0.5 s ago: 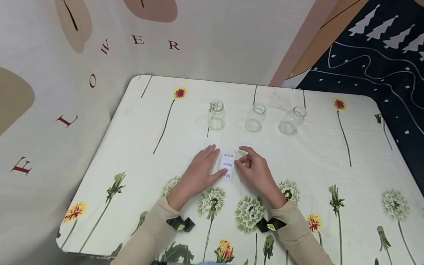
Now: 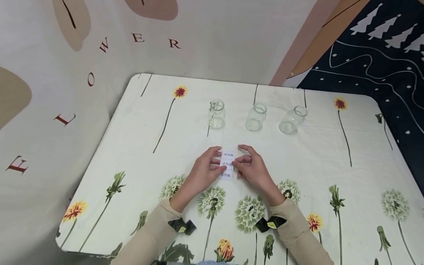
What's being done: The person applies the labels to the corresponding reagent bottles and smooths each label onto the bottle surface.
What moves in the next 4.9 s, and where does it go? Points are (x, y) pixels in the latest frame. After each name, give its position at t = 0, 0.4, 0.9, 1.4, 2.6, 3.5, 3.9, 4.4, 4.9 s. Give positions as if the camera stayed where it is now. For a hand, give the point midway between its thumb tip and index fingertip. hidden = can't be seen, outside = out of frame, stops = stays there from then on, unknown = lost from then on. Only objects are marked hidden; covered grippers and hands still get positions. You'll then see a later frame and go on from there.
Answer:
white label backing strip: (227, 165) (226, 163) (237, 153) (238, 148) (236, 149) (232, 147) stops
small white printed label: (229, 155) (228, 152) (238, 142) (241, 137) (238, 139) (234, 137) stops
small white printed label: (227, 164) (227, 163) (237, 157) (238, 152) (236, 154) (232, 152) (232, 152) (232, 152) (234, 155)
left hand: (218, 158) (217, 156) (229, 152) (230, 149) (227, 151) (223, 146) (222, 147) (220, 150) (225, 149)
right hand: (230, 154) (228, 155) (237, 150) (241, 149) (237, 151) (234, 151) stops

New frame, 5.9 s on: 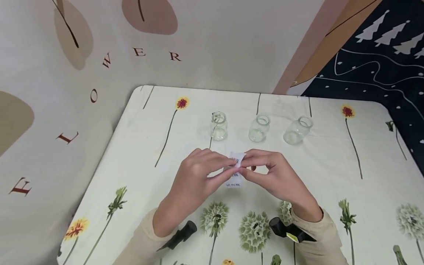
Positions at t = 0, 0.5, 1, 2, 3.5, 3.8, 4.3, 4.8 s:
white label backing strip: (235, 172) (235, 172) (234, 172) (235, 175) (221, 190) (216, 196) stops
small white printed label: (237, 160) (237, 162) (236, 161) (233, 161) (214, 149) (214, 149) (217, 149) (230, 153)
small white printed label: (235, 174) (236, 174) (234, 172) (234, 175) (221, 192) (217, 197) stops
left hand: (232, 168) (231, 169) (229, 165) (223, 163) (201, 149) (201, 149) (207, 150) (227, 161)
right hand: (232, 172) (232, 173) (231, 168) (232, 167) (218, 186) (214, 192) (218, 160) (229, 154)

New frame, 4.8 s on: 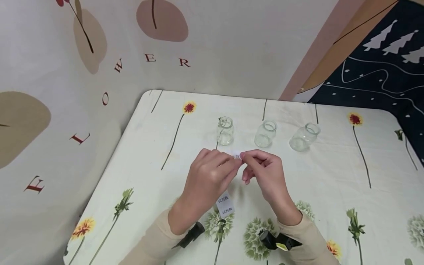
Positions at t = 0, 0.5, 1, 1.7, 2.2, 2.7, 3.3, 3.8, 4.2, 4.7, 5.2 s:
small white printed label: (237, 157) (232, 151) (229, 152) (227, 149) (224, 141) stops
left hand: (233, 165) (218, 150) (218, 154) (217, 149) (214, 141) (214, 139) stops
right hand: (236, 157) (235, 156) (231, 157) (227, 148) (223, 141) (224, 140) stops

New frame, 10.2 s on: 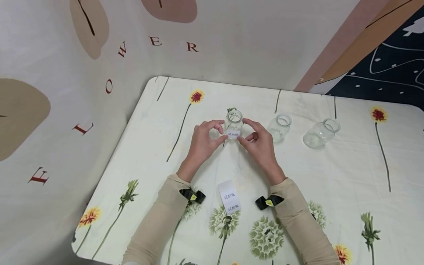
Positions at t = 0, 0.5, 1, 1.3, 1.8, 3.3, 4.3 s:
left hand: (219, 135) (217, 136) (218, 136) (219, 136) (216, 136) (218, 135) (210, 168)
right hand: (235, 129) (236, 129) (237, 129) (237, 129) (238, 129) (236, 128) (234, 147)

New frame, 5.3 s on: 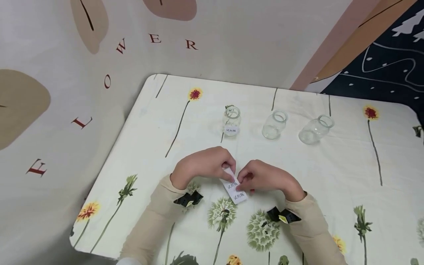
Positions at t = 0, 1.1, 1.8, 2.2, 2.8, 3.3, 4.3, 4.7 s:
white label backing strip: (233, 185) (255, 159) (255, 162) (255, 165) (258, 167) (258, 169) (262, 168) (260, 166)
small white printed label: (233, 185) (255, 159) (255, 159) (258, 160) (260, 161) (260, 162) (252, 155) (248, 147)
left hand: (227, 180) (248, 166) (250, 166) (251, 166) (253, 167) (251, 164) (240, 152) (235, 145)
right hand: (235, 191) (255, 167) (256, 171) (256, 169) (257, 168) (255, 166) (261, 166) (259, 164)

